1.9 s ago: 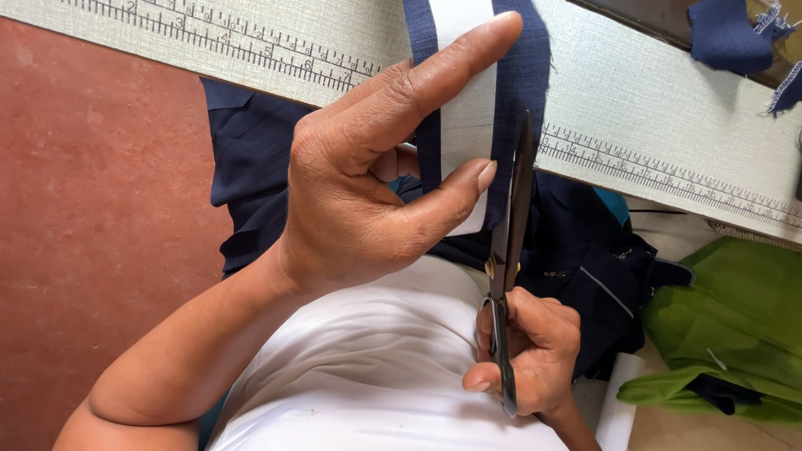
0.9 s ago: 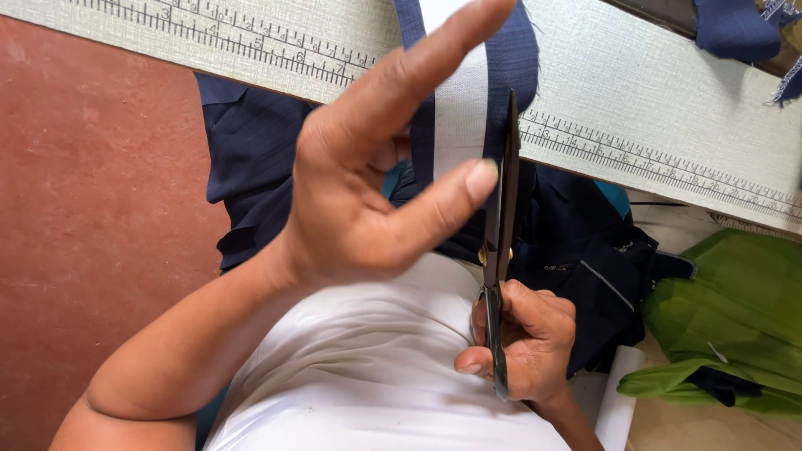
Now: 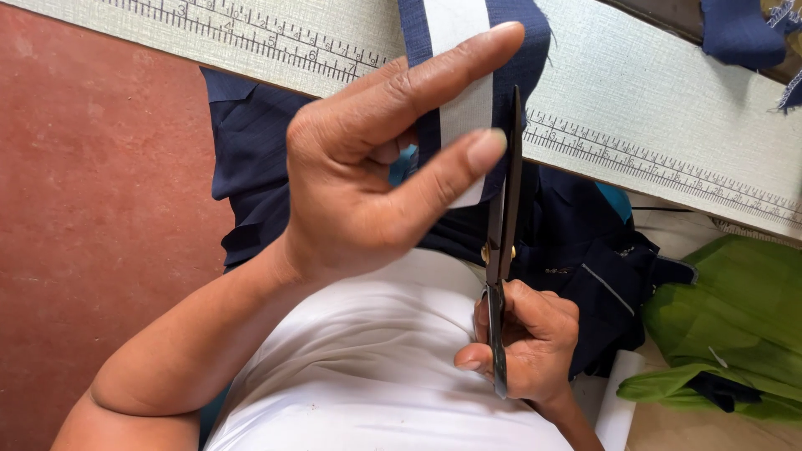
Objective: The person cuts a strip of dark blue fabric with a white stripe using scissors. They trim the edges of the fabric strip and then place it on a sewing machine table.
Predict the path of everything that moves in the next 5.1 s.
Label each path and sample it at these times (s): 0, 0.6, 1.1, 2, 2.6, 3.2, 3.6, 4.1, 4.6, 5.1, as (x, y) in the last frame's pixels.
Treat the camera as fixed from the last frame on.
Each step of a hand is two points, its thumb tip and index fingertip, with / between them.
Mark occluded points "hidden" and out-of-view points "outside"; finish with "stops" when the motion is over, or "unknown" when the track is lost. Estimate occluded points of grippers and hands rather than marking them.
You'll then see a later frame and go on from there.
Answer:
left hand: (497, 139)/(492, 32) (487, 162)/(497, 51) (512, 115)/outside (501, 135)/outside (485, 180)/(510, 13) (493, 179)/(502, 23) (495, 178)/(499, 25) (490, 177)/(500, 27) (489, 139)/outside (484, 188)/(532, 47)
right hand: (464, 362)/(487, 336) (469, 363)/(491, 329) (478, 370)/(488, 330) (465, 363)/(487, 333) (477, 376)/(488, 325) (481, 392)/(481, 322) (474, 385)/(483, 330) (469, 372)/(489, 332) (468, 373)/(490, 326) (485, 378)/(484, 308)

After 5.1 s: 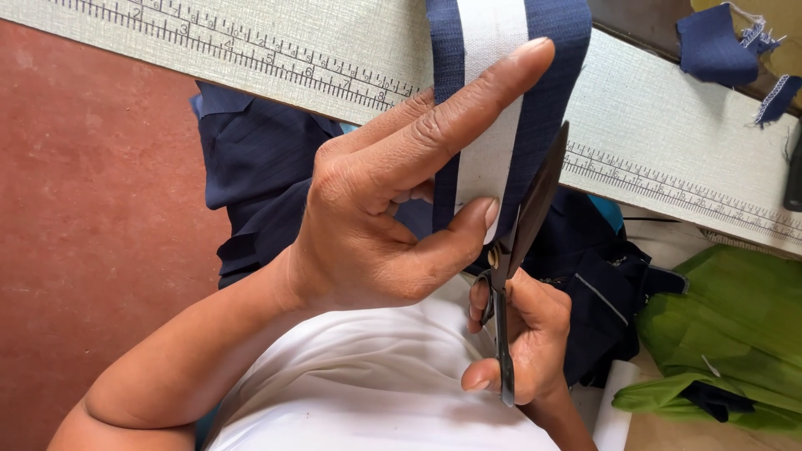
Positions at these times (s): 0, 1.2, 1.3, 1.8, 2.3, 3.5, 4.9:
left hand: (473, 198)/(515, 67) (470, 184)/(495, 56) (471, 185)/(494, 56) (497, 148)/(488, 1) (479, 181)/(494, 37) (476, 172)/(481, 38) (504, 173)/(539, 56)
right hand: (477, 384)/(476, 315) (461, 369)/(485, 336) (461, 368)/(484, 335) (460, 373)/(485, 340) (469, 386)/(472, 318) (458, 375)/(479, 339) (471, 389)/(473, 319)

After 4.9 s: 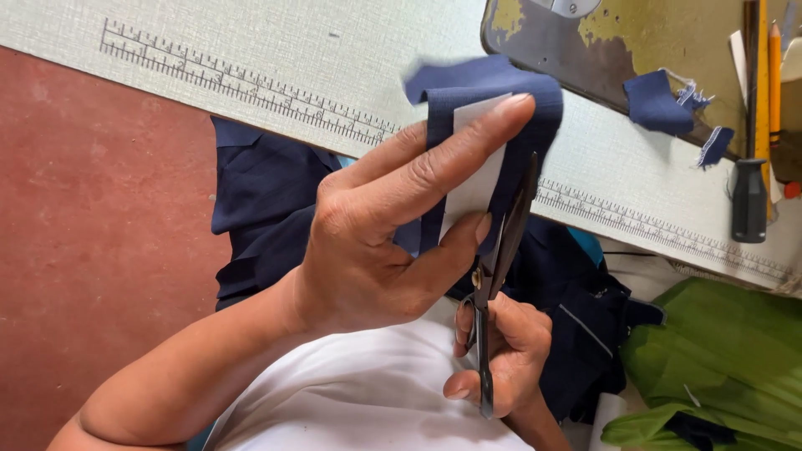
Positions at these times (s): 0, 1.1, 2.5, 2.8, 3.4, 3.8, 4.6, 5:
left hand: (480, 199)/(500, 114) (467, 213)/(488, 136) (473, 200)/(488, 136) (481, 211)/(492, 146) (479, 214)/(495, 149) (483, 223)/(494, 159) (477, 232)/(494, 167) (430, 193)/(489, 142)
right hand: (457, 391)/(459, 335) (453, 384)/(462, 335) (446, 377)/(458, 337) (452, 379)/(463, 333) (452, 374)/(463, 339) (463, 384)/(463, 327) (462, 373)/(469, 340) (498, 422)/(506, 383)

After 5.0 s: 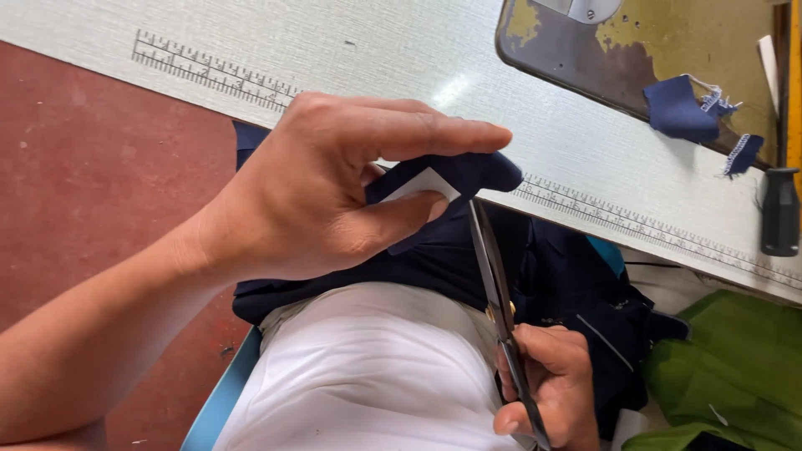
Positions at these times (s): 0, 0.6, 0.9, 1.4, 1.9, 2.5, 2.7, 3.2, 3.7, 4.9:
left hand: (441, 192)/(501, 141) (486, 187)/(484, 89) (486, 191)/(477, 107) (487, 194)/(473, 119) (486, 198)/(475, 122) (399, 233)/(473, 154) (393, 250)/(477, 182) (382, 252)/(481, 202) (385, 259)/(480, 204) (417, 282)/(486, 215)
right hand: (505, 428)/(515, 389) (497, 407)/(484, 357) (488, 397)/(478, 349) (465, 382)/(473, 342) (465, 379)/(473, 347) (549, 443)/(536, 397) (544, 442)/(542, 397) (529, 435)/(564, 382) (504, 417)/(574, 388) (517, 434)/(564, 383)

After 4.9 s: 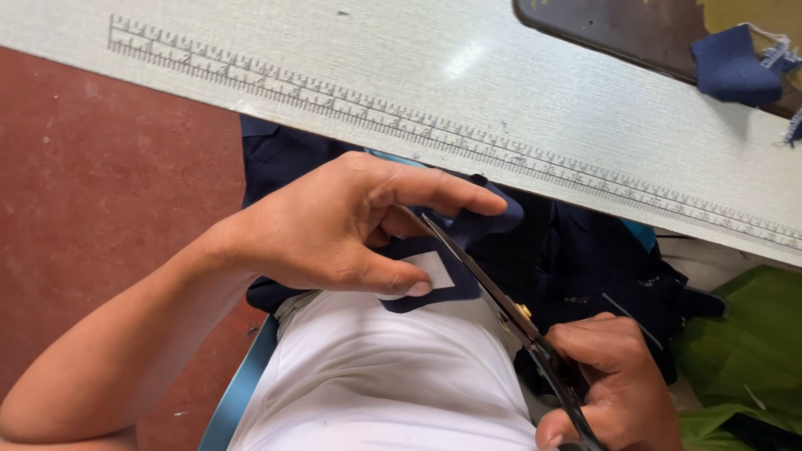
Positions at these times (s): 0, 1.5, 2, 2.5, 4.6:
left hand: (425, 284)/(500, 209) (467, 266)/(507, 255) (565, 19)/outside outside/(202, 65) unknown
right hand: (538, 442)/(590, 382) (495, 316)/(526, 202) (644, 326)/(660, 291) (653, 360)/(639, 343) (524, 159)/(504, 89)

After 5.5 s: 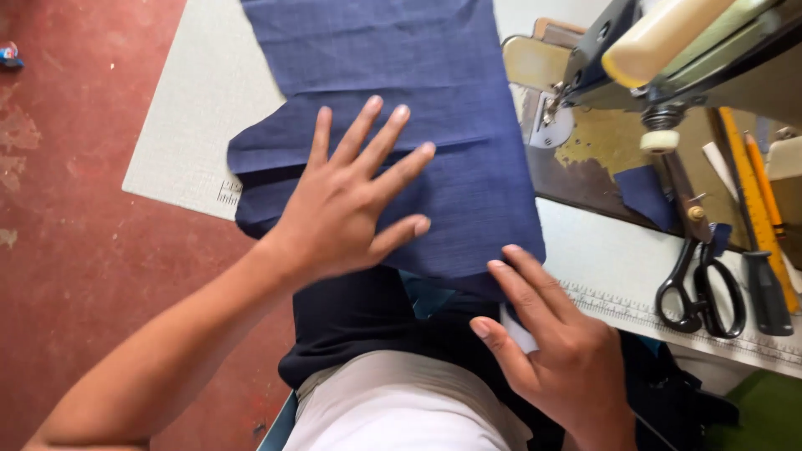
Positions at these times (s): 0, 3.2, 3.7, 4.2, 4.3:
right hand: (479, 317)/(494, 267) (525, 271)/(527, 259) (484, 305)/(504, 247) (660, 311)/(687, 279) (675, 313)/(704, 276)

